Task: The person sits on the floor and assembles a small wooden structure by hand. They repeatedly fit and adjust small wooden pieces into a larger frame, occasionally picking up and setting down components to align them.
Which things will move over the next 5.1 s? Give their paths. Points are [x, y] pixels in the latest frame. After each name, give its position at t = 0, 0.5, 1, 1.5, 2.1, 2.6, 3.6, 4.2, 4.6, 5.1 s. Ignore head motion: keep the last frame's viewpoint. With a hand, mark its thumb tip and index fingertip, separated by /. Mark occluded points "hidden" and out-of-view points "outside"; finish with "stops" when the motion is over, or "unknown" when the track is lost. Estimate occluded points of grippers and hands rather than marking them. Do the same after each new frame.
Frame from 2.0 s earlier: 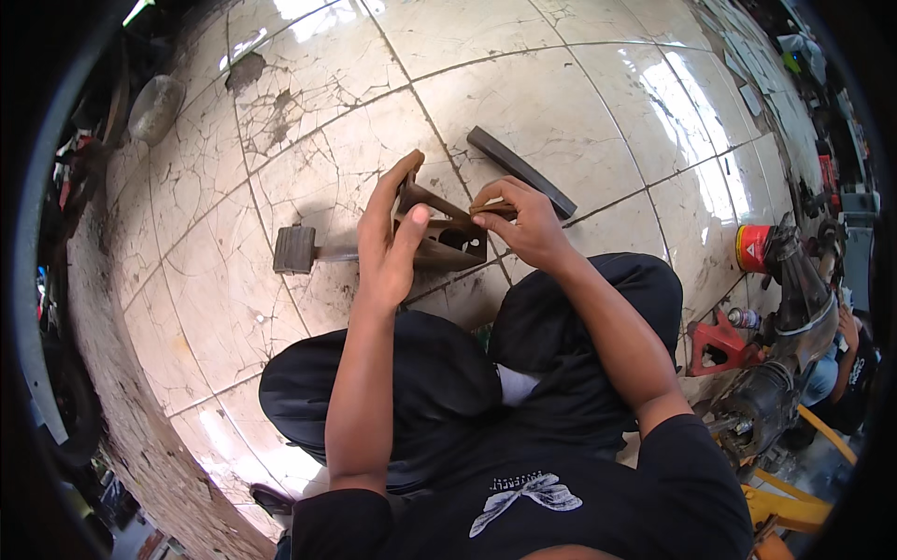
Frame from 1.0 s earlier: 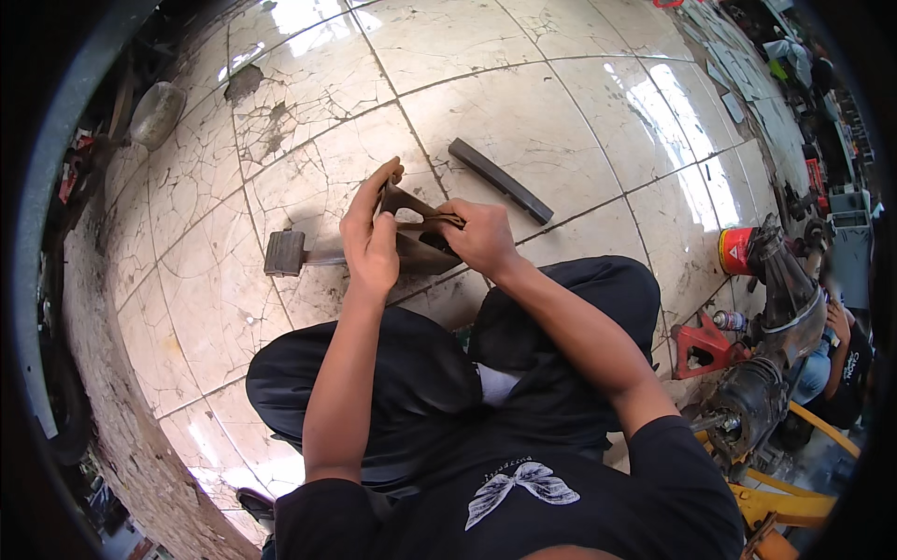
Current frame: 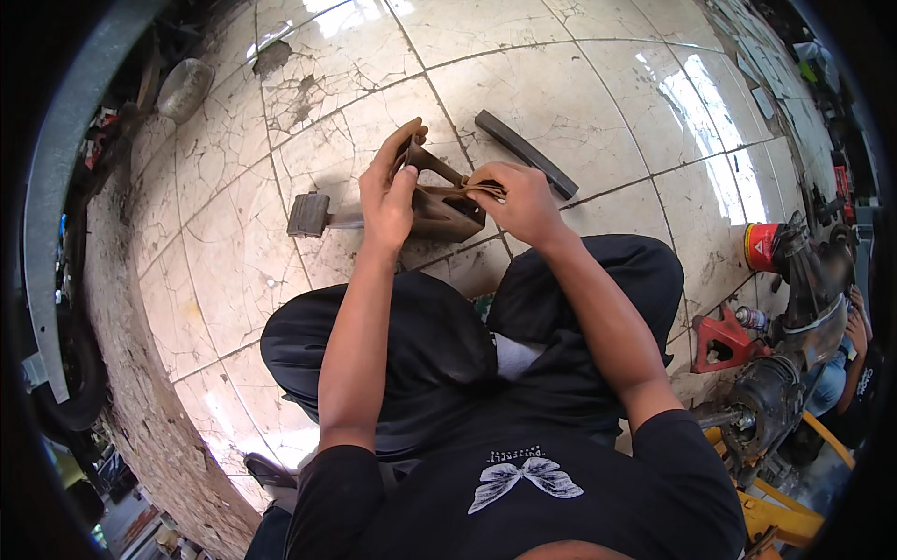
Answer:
folded brown sandpaper: [482, 188] [466, 183] [466, 181] [465, 181] [480, 175] [482, 176] [487, 187] [470, 182] [497, 181] [494, 184]
left hand: [410, 171]/[415, 125] [409, 173]/[415, 123] [406, 173]/[413, 125] [410, 171]/[417, 123] [451, 181]/[448, 164] [450, 178]/[447, 170] [424, 172]/[423, 123] [421, 193]/[418, 123] [421, 194]/[416, 121] unknown
right hand: [476, 192]/[477, 179] [455, 187]/[458, 176] [457, 189]/[454, 178] [460, 185]/[459, 176] [469, 184]/[463, 171] [470, 186]/[462, 169] [474, 187]/[479, 175] [455, 189]/[461, 176] [489, 185]/[483, 173] [483, 186]/[481, 176]

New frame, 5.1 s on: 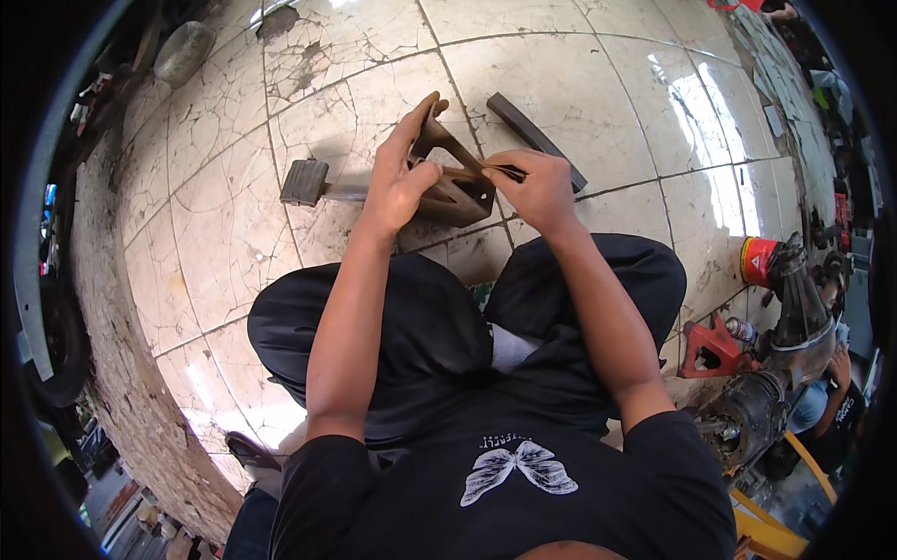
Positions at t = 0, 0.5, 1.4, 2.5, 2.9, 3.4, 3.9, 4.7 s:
folded brown sandpaper: [505, 171] [494, 169] [481, 166] [473, 160] [509, 169] [490, 168] [482, 166] [512, 149]
right hand: [493, 171]/[491, 160] [480, 171]/[488, 162] [472, 169]/[476, 159] [461, 167]/[469, 157] [498, 169]/[497, 158] [478, 167]/[488, 146] [468, 169]/[473, 161] [501, 154]/[499, 136]

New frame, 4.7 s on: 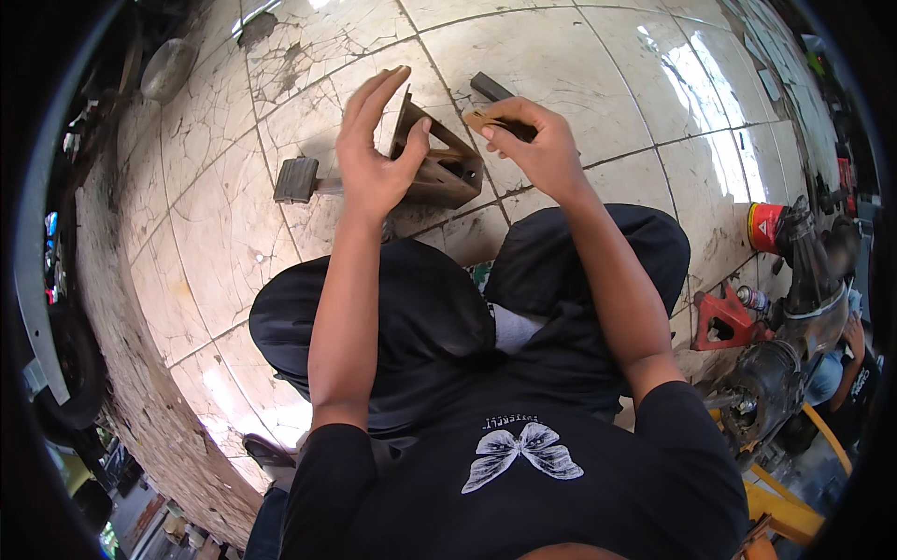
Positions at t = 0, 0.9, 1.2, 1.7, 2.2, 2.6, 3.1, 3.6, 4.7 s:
folded brown sandpaper: [493, 125] [452, 130] [454, 128] [471, 139] [466, 180] [536, 73] [471, 129] [476, 139] [465, 133]
left hand: [426, 125]/[411, 78] [422, 127]/[420, 118] [424, 129]/[418, 113] [441, 161]/[443, 140] [422, 201]/[407, 176] [399, 100]/[383, 90] [425, 123]/[423, 80] [417, 135]/[426, 79] [413, 130]/[422, 72]
right hand: [482, 130]/[479, 113] [468, 133]/[458, 118] [468, 132]/[456, 113] [459, 153]/[454, 136] [456, 183]/[438, 144] [519, 93]/[508, 79] [453, 135]/[456, 123] stops

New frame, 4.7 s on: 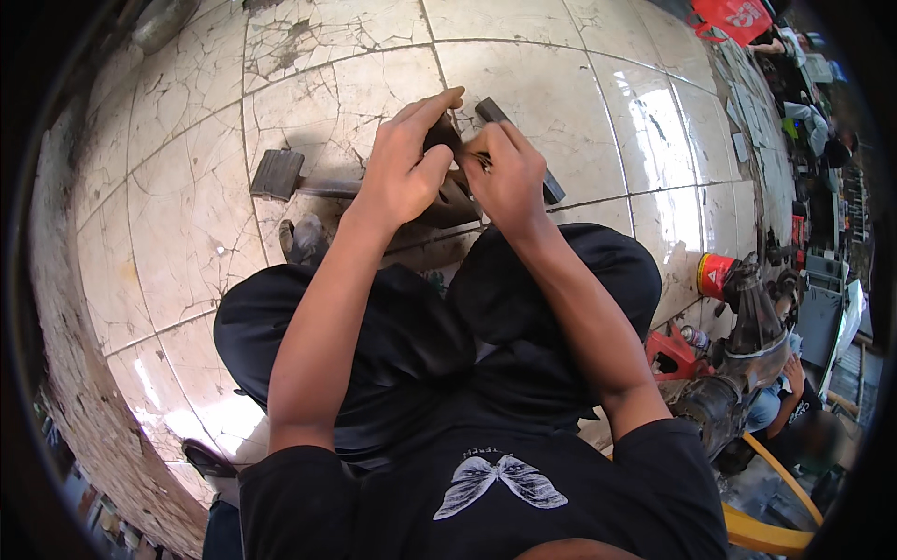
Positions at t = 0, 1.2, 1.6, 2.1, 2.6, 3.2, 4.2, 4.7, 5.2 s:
rusty brown bracket frame with pedal arm: [447, 196] [446, 182] [444, 182] [439, 182] [437, 185] [438, 190] [427, 198] stops
folded brown sandpaper: [478, 158] [531, 134] [517, 140] [490, 144] [473, 124] [514, 118] hidden hidden hidden
left hand: [436, 147]/[459, 89] [438, 123]/[451, 91] [433, 118]/[445, 98] [422, 95]/[444, 96] [439, 99]/[463, 110] [435, 101]/[452, 111] [444, 111]/[444, 108] [453, 115]/[451, 110] [444, 139]/[459, 112]
right hand: [468, 153]/[478, 151] [504, 131]/[510, 120] [490, 137]/[495, 128] [465, 144]/[475, 133] [450, 130]/[466, 129] [505, 110]/[514, 110] [450, 148]/[462, 106] stops

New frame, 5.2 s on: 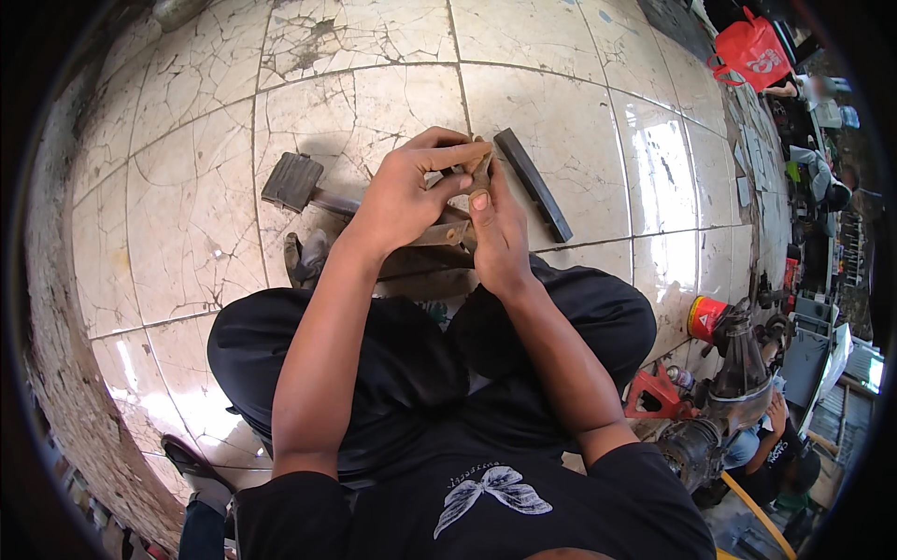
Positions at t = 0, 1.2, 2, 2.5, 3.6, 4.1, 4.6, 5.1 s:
rusty brown bracket frame with pedal arm: [440, 232] [433, 231] [426, 236] [430, 241] [427, 252] [426, 242] [433, 228] [438, 222]
left hand: [467, 176]/[486, 149] [465, 168]/[469, 155] [457, 179]/[465, 160] [466, 181]/[476, 152] [463, 178]/[478, 165] [474, 166]/[447, 156] [404, 184]/[409, 169] [418, 179]/[430, 165]
right hand: [478, 191]/[482, 143] [476, 202]/[482, 146] [467, 219]/[478, 153] [456, 232]/[477, 160] [452, 239]/[475, 163] [452, 240]/[476, 166] [494, 184]/[470, 159] [485, 184]/[473, 154]

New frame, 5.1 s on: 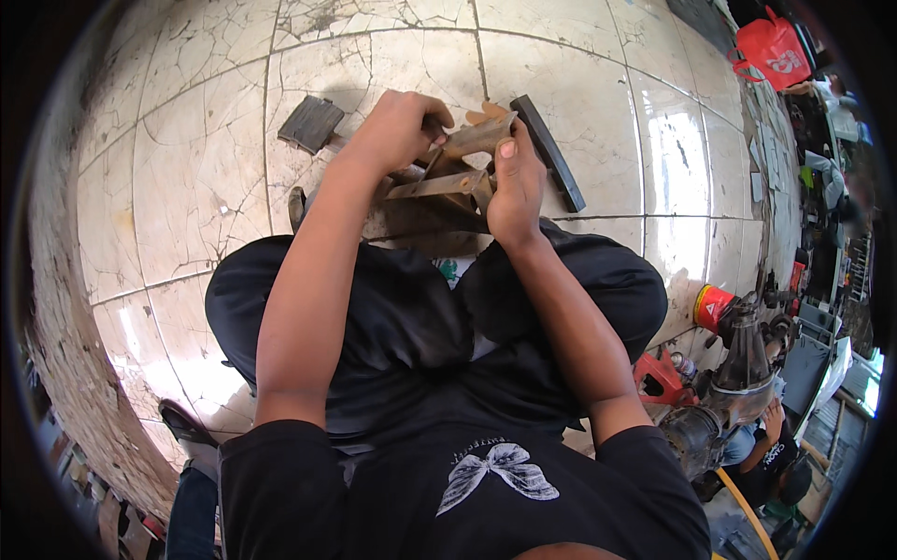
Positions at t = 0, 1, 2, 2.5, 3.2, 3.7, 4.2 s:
rusty brown bracket frame with pedal arm: [451, 179] [487, 200] [487, 200] [487, 200] [487, 200] [474, 193] [470, 191]
folded brown sandpaper: [488, 113] [477, 97] [492, 135] [505, 139] [520, 129] [510, 152] [500, 150]
left hand: [433, 137]/[446, 124] [455, 87]/[462, 84] [476, 115]/[475, 106] [488, 137]/[482, 123] [506, 128]/[499, 122] [473, 97]/[473, 107] [476, 100]/[470, 118]
right hand: [503, 138]/[491, 112] [552, 127]/[549, 96] [510, 131]/[507, 114] [506, 140]/[512, 119] [527, 127]/[520, 116] [495, 155]/[496, 142] [486, 148]/[494, 139]

